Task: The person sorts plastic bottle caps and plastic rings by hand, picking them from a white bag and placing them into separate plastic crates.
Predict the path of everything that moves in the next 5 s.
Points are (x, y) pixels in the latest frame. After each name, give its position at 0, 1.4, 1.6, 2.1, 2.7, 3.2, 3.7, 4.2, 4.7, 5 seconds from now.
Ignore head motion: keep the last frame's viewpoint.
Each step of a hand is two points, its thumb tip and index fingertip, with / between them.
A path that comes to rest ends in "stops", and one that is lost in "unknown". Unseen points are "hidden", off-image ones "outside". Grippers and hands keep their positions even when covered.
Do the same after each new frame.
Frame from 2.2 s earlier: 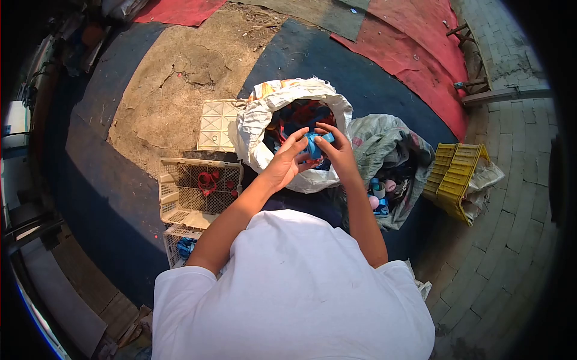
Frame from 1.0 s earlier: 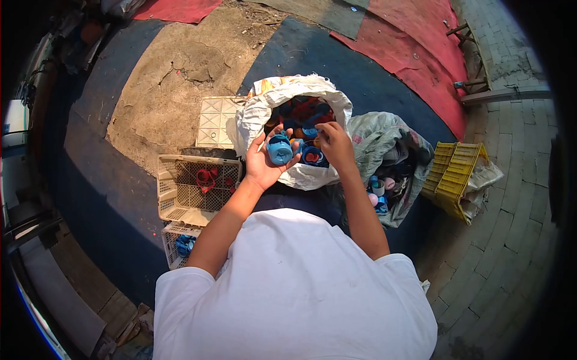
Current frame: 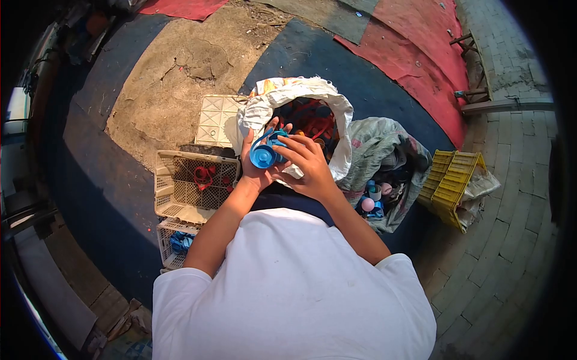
bunch of blue plastic caps: (269, 151) (267, 149) (266, 151) (266, 153) (250, 153) (243, 191) (207, 241) (192, 285) (181, 280) (175, 275)
left hand: (252, 129)/(278, 119) (243, 132)/(270, 117) (245, 133)/(272, 119) (246, 134)/(266, 118) (224, 147)/(234, 128) (215, 190)/(219, 171) (186, 248)/(184, 231) (181, 296)/(178, 286) (176, 296)/(176, 283) (177, 292)/(179, 277)
right hand: (281, 174)/(279, 153) (293, 154)/(293, 120) (272, 166)/(265, 127) (296, 134)/(290, 121) (257, 142)/(260, 126) (256, 185)/(241, 157) (213, 239)/(193, 217) (190, 280)/(184, 269) (179, 273)/(178, 274) (179, 271)/(183, 264)

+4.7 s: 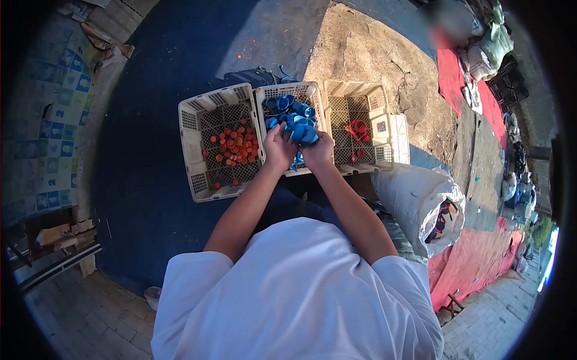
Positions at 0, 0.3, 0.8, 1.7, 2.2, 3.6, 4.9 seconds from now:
white woven sack: (424, 206) (424, 206) (424, 206) (424, 206) (423, 208) (414, 202) (410, 193)
bunch of blue plastic caps: (300, 130) (298, 119) (298, 119) hidden hidden hidden hidden
left hand: (277, 124)/(287, 121) (276, 123)/(285, 121) (278, 142)/(288, 141) (366, 175)/(369, 180) (439, 217)/(438, 216) (464, 186)/(470, 183) (461, 166)/(465, 165)
right hand: (316, 130)/(306, 125) (317, 129)/(310, 129) (319, 146)/(309, 145) (389, 216)/(387, 212) (441, 243)/(443, 240) (444, 189)/(445, 191) (449, 222)/(453, 218)

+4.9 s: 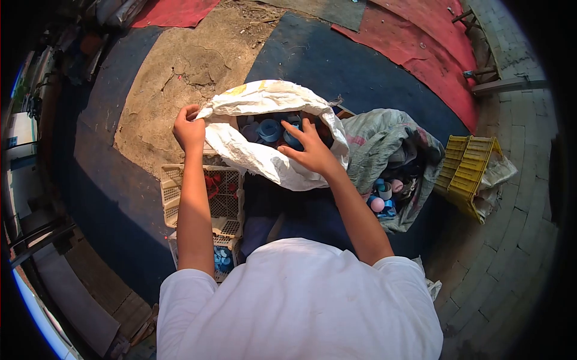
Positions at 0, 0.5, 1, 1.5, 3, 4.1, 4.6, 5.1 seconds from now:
white woven sack: (275, 135) (281, 136) (289, 139) (293, 138) (285, 135) stops
bunch of blue plastic caps: hidden hidden hidden hidden hidden (262, 165) (240, 157) (239, 162)
left hand: (198, 116)/(197, 107) (227, 113)/(218, 94) (254, 88)/(255, 99) (252, 146)/(224, 129) (255, 124)/(263, 110) (253, 144)/(263, 142) (218, 146)/(236, 137) (206, 149)/(235, 135)
right hand: (281, 152)/(284, 125) (334, 120)/(336, 118) (334, 117)/(327, 123) (331, 157)/(356, 145) (323, 135)/(319, 119) (274, 187)/(266, 171) (291, 142)/(292, 136) (251, 180)/(239, 173)

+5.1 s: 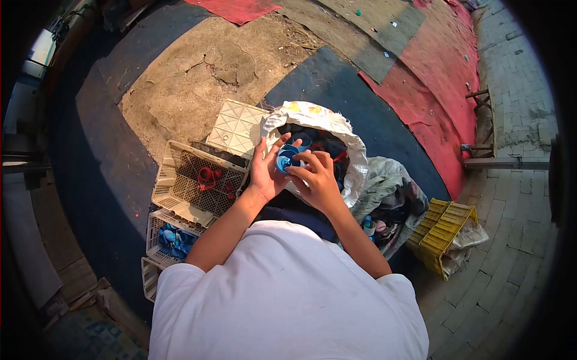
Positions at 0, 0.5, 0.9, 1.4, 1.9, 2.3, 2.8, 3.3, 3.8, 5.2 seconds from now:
bunch of blue plastic caps: (288, 159) (278, 162) (275, 163) (273, 164) (279, 163) (294, 159) (303, 157) (296, 155) (288, 148) (283, 172)
left hand: (262, 138)/(288, 136) (267, 145)/(284, 142) (264, 145)/(282, 142) (263, 145)/(281, 142) (274, 146)/(285, 143) (288, 141)/(296, 141) (301, 155)/(301, 142) (284, 141)/(293, 136) (274, 135)/(289, 133) (260, 163)/(268, 158)
right hand: (291, 178)/(288, 168) (311, 145)/(325, 125) (298, 143)/(307, 131) (300, 150)/(304, 136) (320, 154)/(326, 142) (322, 158)/(331, 149) (314, 165)/(319, 152) (299, 178)/(306, 163) (309, 155)/(315, 133) (295, 161)/(290, 146)

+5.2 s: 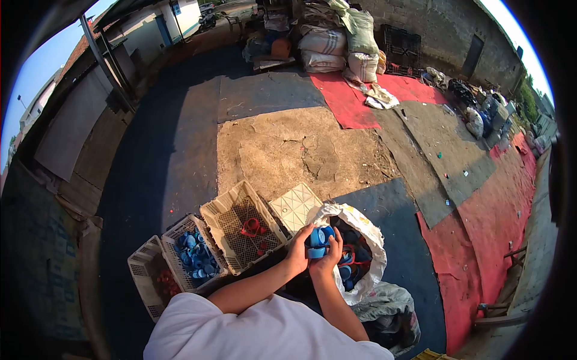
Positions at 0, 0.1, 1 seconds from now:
bunch of blue plastic caps: (319, 241) (311, 244) (198, 271)
left hand: (309, 225)/(315, 227) (298, 226)/(306, 229) (179, 257)/(190, 260)
right hand: (331, 237)/(334, 227) (324, 238)/(326, 228) (206, 263)/(207, 253)

